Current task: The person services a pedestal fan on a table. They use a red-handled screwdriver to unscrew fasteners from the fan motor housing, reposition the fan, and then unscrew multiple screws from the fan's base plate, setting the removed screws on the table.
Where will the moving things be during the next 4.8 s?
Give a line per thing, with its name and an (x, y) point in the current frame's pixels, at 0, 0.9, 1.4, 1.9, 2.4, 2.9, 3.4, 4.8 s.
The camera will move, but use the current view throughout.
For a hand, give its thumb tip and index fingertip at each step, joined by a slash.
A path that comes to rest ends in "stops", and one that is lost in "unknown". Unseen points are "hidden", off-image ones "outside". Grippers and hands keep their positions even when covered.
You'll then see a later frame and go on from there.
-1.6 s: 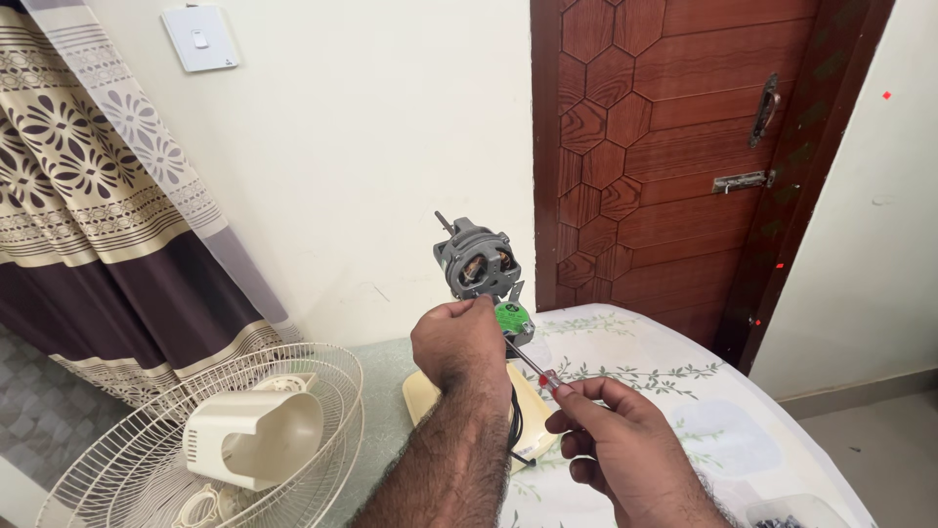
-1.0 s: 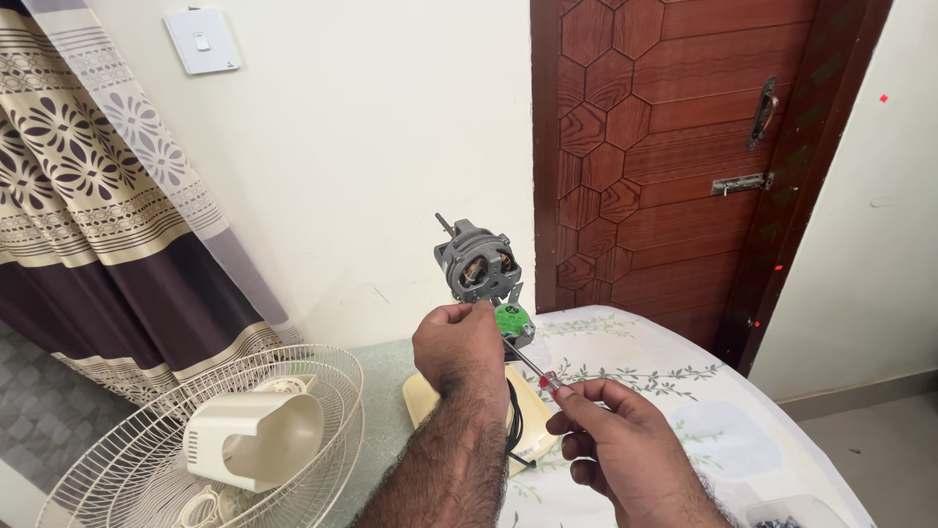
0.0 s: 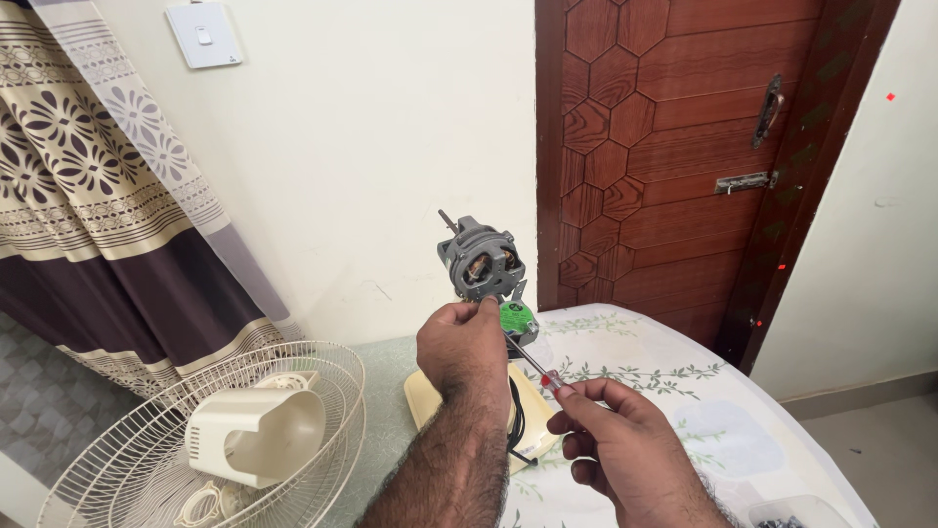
red-handled screwdriver: (550, 380) (593, 397) (585, 475) outside outside outside outside (584, 267)
cream fan body with exposed motor: (484, 352) (484, 352) (484, 352) (484, 352) (484, 352) (484, 352) (484, 352) (502, 335)
small metal screw: (488, 299) (477, 392) outside outside hidden hidden hidden hidden
left hand: (490, 305)/(491, 316) (475, 392)/(476, 401) outside outside outside outside outside (544, 251)/(545, 237)
right hand: (563, 382)/(567, 405) (571, 407)/(583, 413) (564, 470)/(555, 487) outside outside outside outside (576, 271)/(569, 288)

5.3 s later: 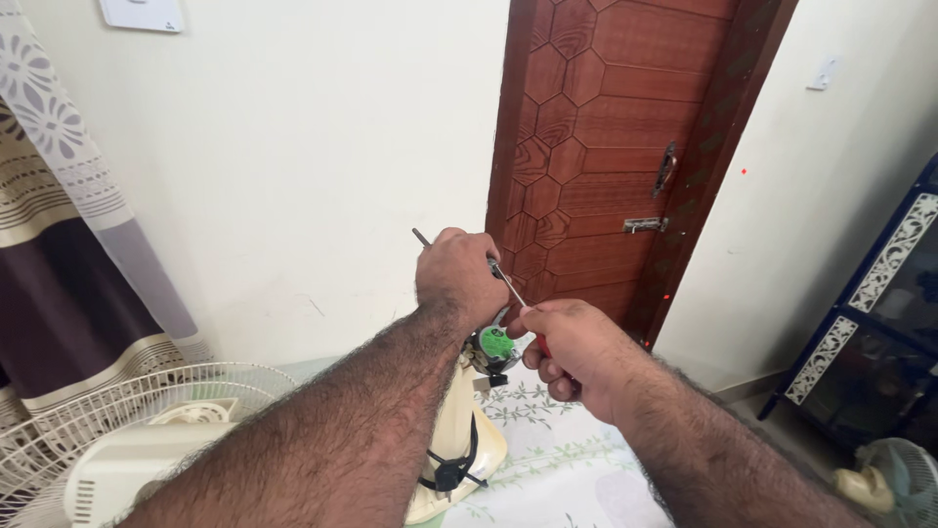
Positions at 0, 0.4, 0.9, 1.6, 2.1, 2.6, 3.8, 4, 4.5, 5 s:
right hand: (533, 320)/(515, 337) (534, 303)/(506, 317) (551, 315)/(543, 328) (538, 320)/(548, 334) (538, 317)/(538, 334) (534, 314)/(546, 335) (526, 319)/(535, 355) (536, 308)/(539, 332) (528, 309)/(546, 330) (526, 304)/(544, 333)

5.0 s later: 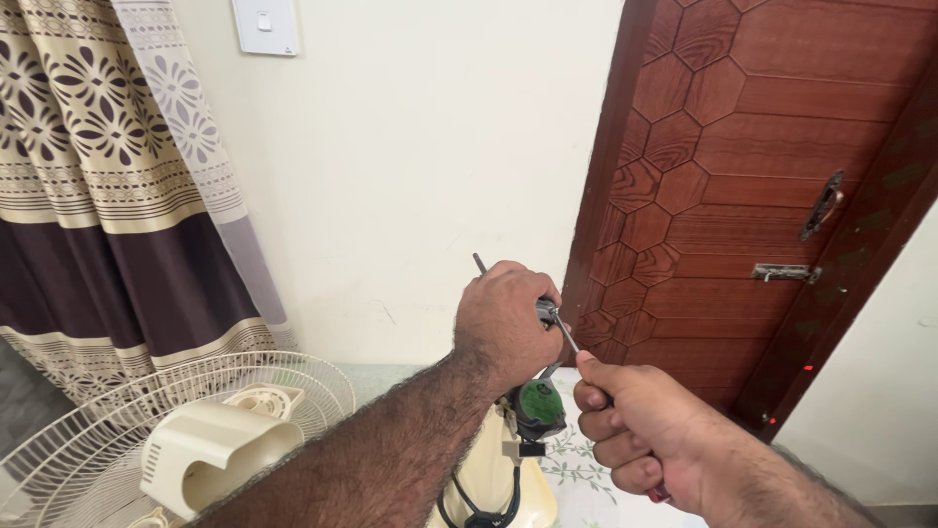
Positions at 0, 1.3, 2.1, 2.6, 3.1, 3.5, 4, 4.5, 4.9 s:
red-handled screwdriver: (598, 386) (636, 501) outside (542, 524) (576, 507) (602, 493) (634, 477) (642, 486) (662, 501)
cream fan body with exposed motor: (494, 431) (499, 412) (493, 427) (499, 441) (507, 443) (541, 436) (591, 452) (589, 466) (608, 471)
left hand: (550, 326)/(548, 312) (568, 334)/(557, 295) outside/(424, 517) (437, 527)/(418, 509) (414, 511)/(403, 509) (417, 503)/(395, 501) (409, 472)/(387, 473) (403, 508)/(383, 511) (433, 474)/(426, 492)
right hand: (587, 359)/(603, 401) (610, 475)/(616, 507) outside (492, 474)/(517, 468) (476, 452)/(506, 448) (517, 445)/(528, 450) (593, 456)/(596, 477) (609, 454)/(609, 475) (631, 450)/(634, 475)

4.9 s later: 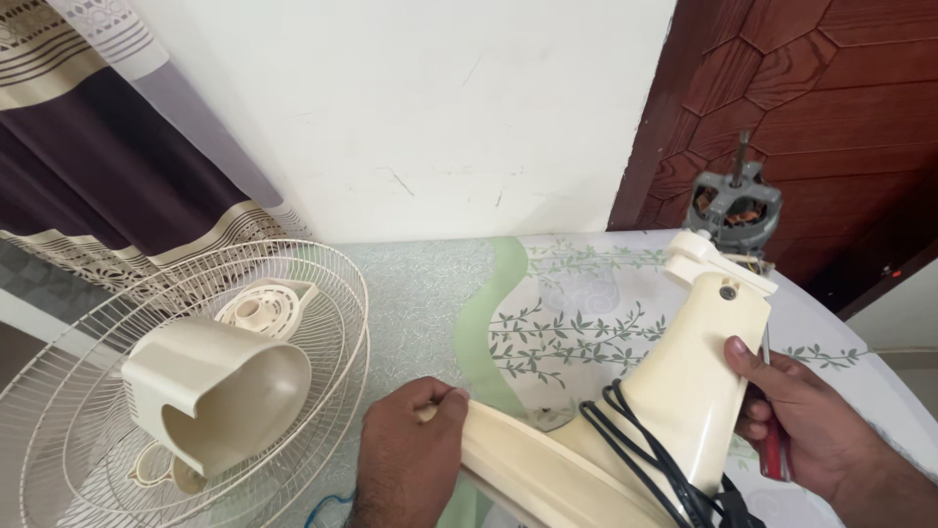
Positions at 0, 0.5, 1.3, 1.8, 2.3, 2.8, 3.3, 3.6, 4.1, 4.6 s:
red-handled screwdriver: (768, 406) (750, 430) (663, 380) (628, 358) (649, 361) (794, 418) (753, 517) outside outside outside
cream fan body with exposed motor: (696, 374) (673, 380) (599, 358) (574, 356) (583, 355) (597, 363) (585, 376) (603, 374) stops
left hand: (464, 390)/(458, 407) (466, 395)/(465, 414) (434, 374)/(427, 408) (436, 381)/(417, 423) (460, 460)/(426, 452) (471, 452)/(436, 439) (632, 451)/(608, 362) (697, 506)/(675, 415) (738, 495)/(666, 422) (700, 493)/(662, 415)
right hand: (730, 344)/(728, 372) (708, 353)/(716, 390) (621, 323)/(641, 357) (593, 321)/(603, 347) (607, 319)/(606, 343) (767, 397)/(756, 402) (745, 515)/(724, 492) outside/(710, 509) outside/(692, 516) outside/(686, 512)

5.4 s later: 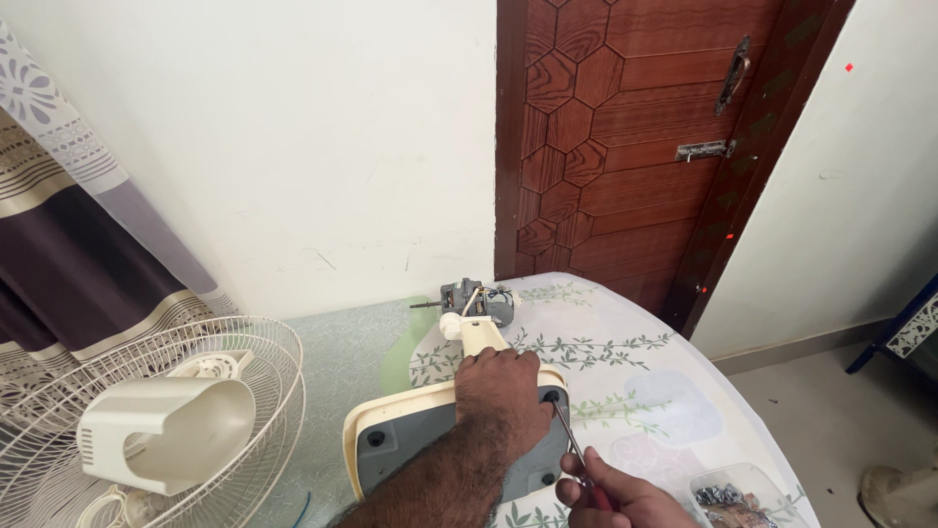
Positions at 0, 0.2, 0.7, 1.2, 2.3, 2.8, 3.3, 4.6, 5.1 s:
red-handled screwdriver: (582, 469) (579, 462) (590, 453) (601, 470) (616, 463) (604, 463) (598, 455) (592, 459) (593, 465)
left hand: (547, 413)/(520, 378) (546, 413)/(520, 377) (548, 415)/(521, 380) (574, 424)/(558, 411) (611, 445)/(611, 465) (597, 452)/(606, 467) (593, 440)/(594, 460) (576, 461)/(590, 455) (592, 443)/(593, 459)
right hand: (592, 453)/(567, 464) (575, 458)/(563, 476) (582, 447)/(585, 482) (605, 458)/(611, 461) (673, 489)/(624, 525) (626, 490)/outside (635, 463)/(619, 520) (638, 483)/(613, 504) (600, 501)/(622, 516)

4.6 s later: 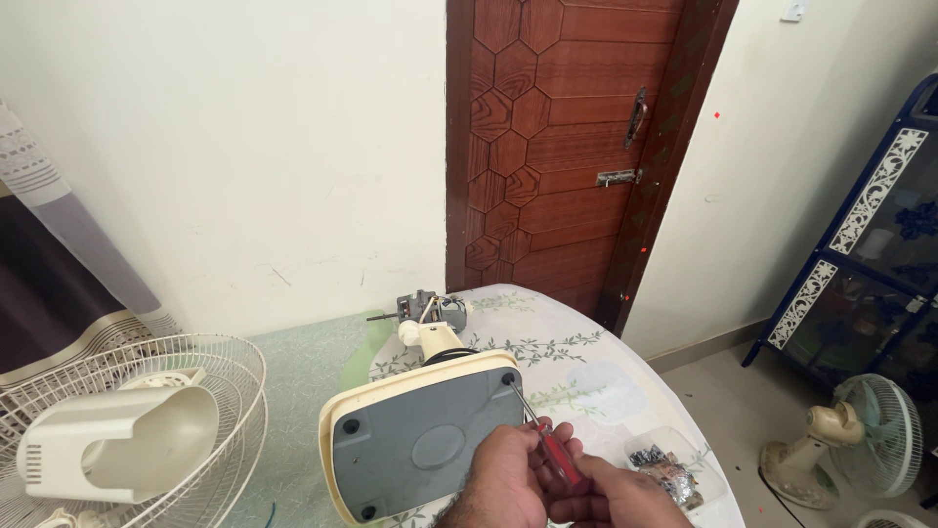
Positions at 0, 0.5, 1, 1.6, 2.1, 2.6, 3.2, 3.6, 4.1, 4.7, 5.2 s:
left hand: (531, 433)/(542, 428) (544, 415)/(545, 431) (537, 433)/(543, 434) (531, 415)/(543, 435) (547, 417)/(545, 434) (538, 423)/(549, 433) (541, 413)/(542, 431) (533, 428)/(546, 432) (525, 416)/(539, 428) (540, 426)/(544, 432) (535, 418)/(545, 424)
right hand: (583, 448)/(563, 472) (553, 463)/(571, 477) (591, 438)/(574, 473) (567, 454)/(572, 486) (554, 456)/(578, 478) (584, 439)/(562, 467) (551, 458)/(563, 484) (588, 438)/(560, 476) (561, 459)/(563, 488) (584, 446)/(566, 478) (567, 454)/(556, 476)

